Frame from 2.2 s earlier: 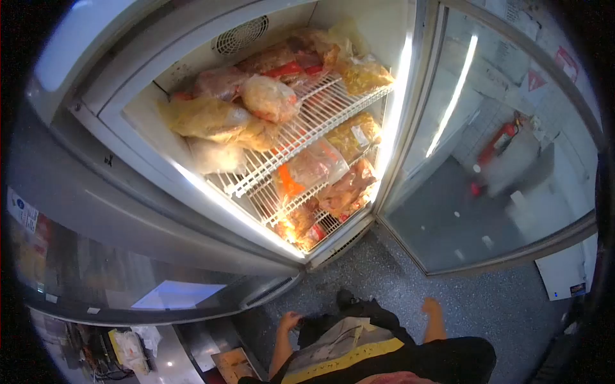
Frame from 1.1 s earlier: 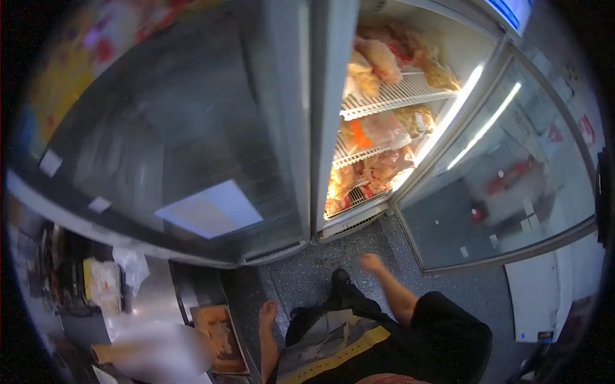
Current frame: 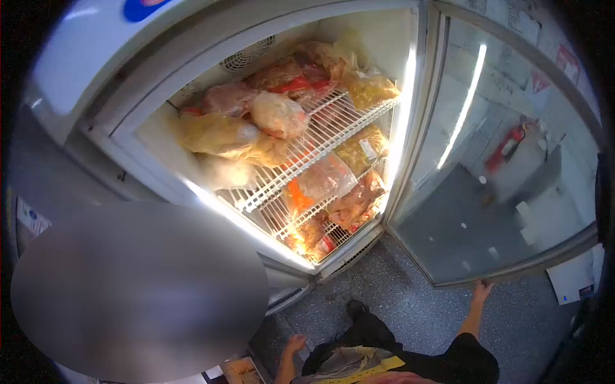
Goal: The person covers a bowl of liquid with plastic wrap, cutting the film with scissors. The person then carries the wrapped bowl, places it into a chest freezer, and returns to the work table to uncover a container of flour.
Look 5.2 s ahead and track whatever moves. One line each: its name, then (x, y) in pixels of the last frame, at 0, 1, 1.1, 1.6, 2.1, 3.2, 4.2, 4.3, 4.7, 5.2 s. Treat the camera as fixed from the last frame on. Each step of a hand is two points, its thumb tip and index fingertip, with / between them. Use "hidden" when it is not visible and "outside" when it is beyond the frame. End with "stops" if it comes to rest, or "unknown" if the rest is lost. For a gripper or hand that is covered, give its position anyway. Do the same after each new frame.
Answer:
glass refrigerator door with metal frame: (492, 163) (412, 231) (412, 231) hidden hidden hidden hidden hidden hidden hidden
left hand: (306, 337)/(303, 336) outside outside outside outside outside outside outside outside outside
right hand: (477, 282)/(490, 279) (391, 330)/(394, 322) (353, 337)/(356, 332) outside outside outside outside outside outside outside

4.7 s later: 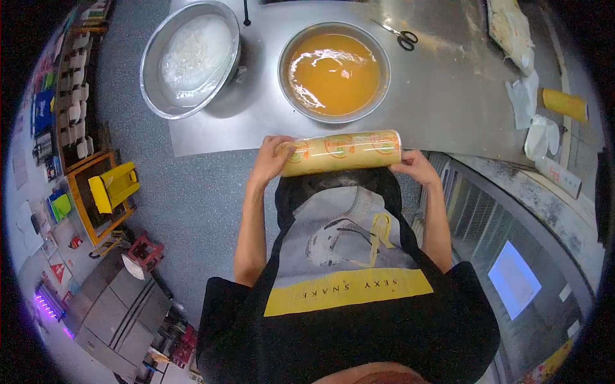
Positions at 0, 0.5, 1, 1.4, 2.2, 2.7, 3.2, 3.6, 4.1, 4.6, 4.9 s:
large yellow plastic wrap roll: (340, 153) (333, 151) (335, 140) (333, 141) (332, 136) stops
left hand: (291, 147)/(289, 141) (295, 135)/(295, 134) (275, 141)/(279, 143) (256, 112)/(257, 110) (246, 75)/(252, 78) outside (281, 0)/outside (287, 52)/(290, 42) (278, 49)/(278, 63) (283, 49)/(288, 46) (276, 57)/(294, 58)
right hand: (394, 170)/(388, 162) (370, 132)/(368, 123) (389, 150)/(389, 146) (416, 144)/(415, 138) (429, 104)/(418, 107) outside/(452, 4) (405, 12)/(404, 19) (391, 65)/(386, 61) (391, 56)/(385, 61) (385, 57)/(376, 55) (393, 67)/(376, 75)

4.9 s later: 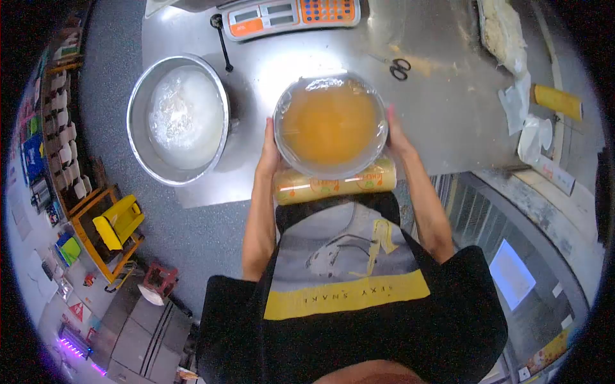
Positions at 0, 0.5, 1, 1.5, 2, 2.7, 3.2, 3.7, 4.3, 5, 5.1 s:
metal bowl of orange liquid: (331, 125) (326, 113) (318, 43) (310, 138) (291, 216) (309, 227) (342, 169) (345, 148) (342, 142) stops
large yellow plastic wrap roll: (335, 184) (335, 184) (335, 184) (335, 184) (335, 184) (384, 175) (329, 85) (335, 79) (337, 36) (341, 119) (342, 135)
left hand: (270, 119)/(287, 112) (269, 106)/(287, 105) (240, 33)/(266, 42) (185, 86)/(227, 77) (228, 214)/(246, 201) (267, 158)/(273, 164) (265, 96)/(275, 89) (272, 76)/(278, 73) (252, 54)/(254, 40) (266, 153)/(258, 130) (268, 161)/(263, 141)
right hand: (388, 109)/(371, 113) (376, 112)/(362, 115) (405, 37)/(376, 47) (438, 89)/(389, 81) (350, 209)/(332, 194) (366, 225)/(352, 196) (391, 169)/(378, 153) (395, 137)/(391, 123) (451, 54)/(428, 46) (447, 153)/(431, 133) (439, 164)/(425, 143)

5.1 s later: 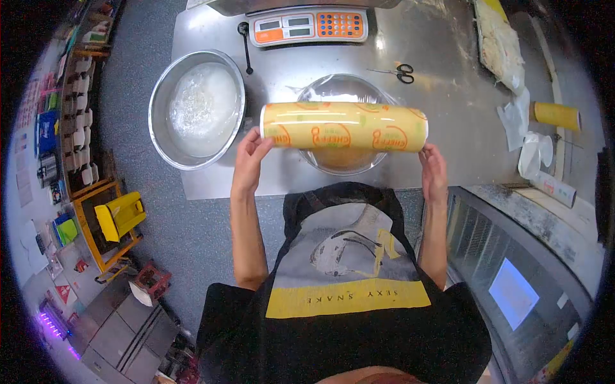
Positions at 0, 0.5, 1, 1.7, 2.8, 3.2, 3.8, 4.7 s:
metal bowl of orange liquid: (343, 130) (343, 130) (343, 130) (343, 130) (343, 130) (343, 124) (342, 118) (338, 27)
large yellow plastic wrap roll: (344, 127) (344, 165) (343, 192) (343, 184) stops
left hand: (275, 141)/(273, 124) (277, 182)/(276, 167) (283, 177)/(279, 189) (297, 133)/(296, 151) (270, 109)/(269, 114) (299, 114)/(293, 109) (285, 108)/(309, 106) (257, 0)/(288, 13)
right hand: (434, 156)/(422, 140) (429, 192)/(419, 178) (413, 182)/(406, 188) (393, 120)/(398, 122) (408, 113)/(407, 115) (391, 113)/(389, 110) (400, 116)/(379, 115) (425, 27)/(398, 31)

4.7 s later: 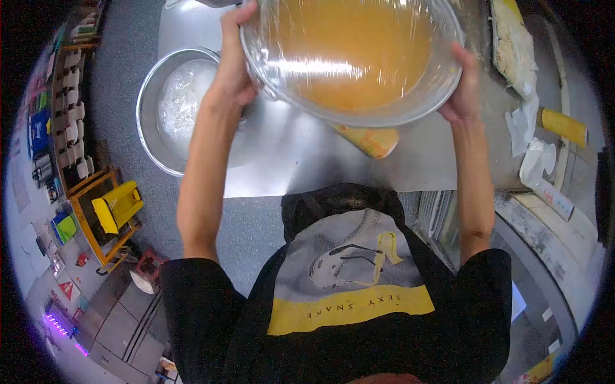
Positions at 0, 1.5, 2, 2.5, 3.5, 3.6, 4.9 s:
metal bowl of orange liquid: (351, 48) (322, 174) (363, 130) stops
large yellow plastic wrap roll: (363, 137) (363, 137) (363, 137) (402, 73) (428, 38) (437, 44) (383, 212)
left hand: (244, 3)/(285, 12) (270, 181)/(288, 173) (309, 131)/(319, 130) (328, 43)/(320, 47) (331, 22)/(327, 15) (342, 15)/(335, 11) (309, 220)/(310, 205)
right hand: (453, 45)/(417, 39) (369, 173)/(357, 166) (415, 123)/(405, 115) (440, 82)/(430, 84) (464, 68)/(452, 62) (475, 79)/(461, 71) (422, 77)/(425, 71)

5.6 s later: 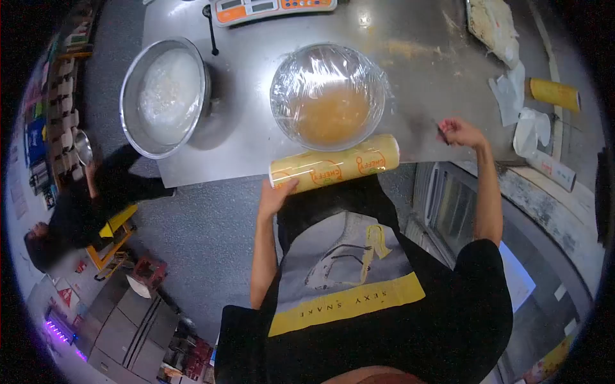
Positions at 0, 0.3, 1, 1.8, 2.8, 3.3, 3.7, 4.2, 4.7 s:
metal bowl of orange liquid: (328, 97) (328, 97) (328, 97) (328, 97) (328, 97) (338, 95) (353, 84) stops
large yellow plastic wrap roll: (333, 164) (327, 181) (316, 190) (312, 189) (278, 192) (279, 194) (321, 187) (333, 169) (331, 165)
black-handled scissors: (441, 133) (412, 161) (391, 174) (295, 157) (224, 130) stops
left hand: (294, 180)/(292, 174) (289, 186)/(288, 179) (280, 195)/(282, 179) (288, 195)/(286, 183) (283, 209)/(267, 208) (269, 215)/(262, 210) (289, 203)/(288, 200) (286, 180)/(287, 160) (285, 162)/(279, 139)
right hand: (440, 132)/(440, 130) (418, 175)/(417, 154) (392, 193)/(393, 173) (289, 171)/(305, 163) (286, 147)/(280, 156) (352, 135)/(346, 154) (416, 123)/(407, 139) (381, 196)/(385, 180) (379, 164)/(378, 154)

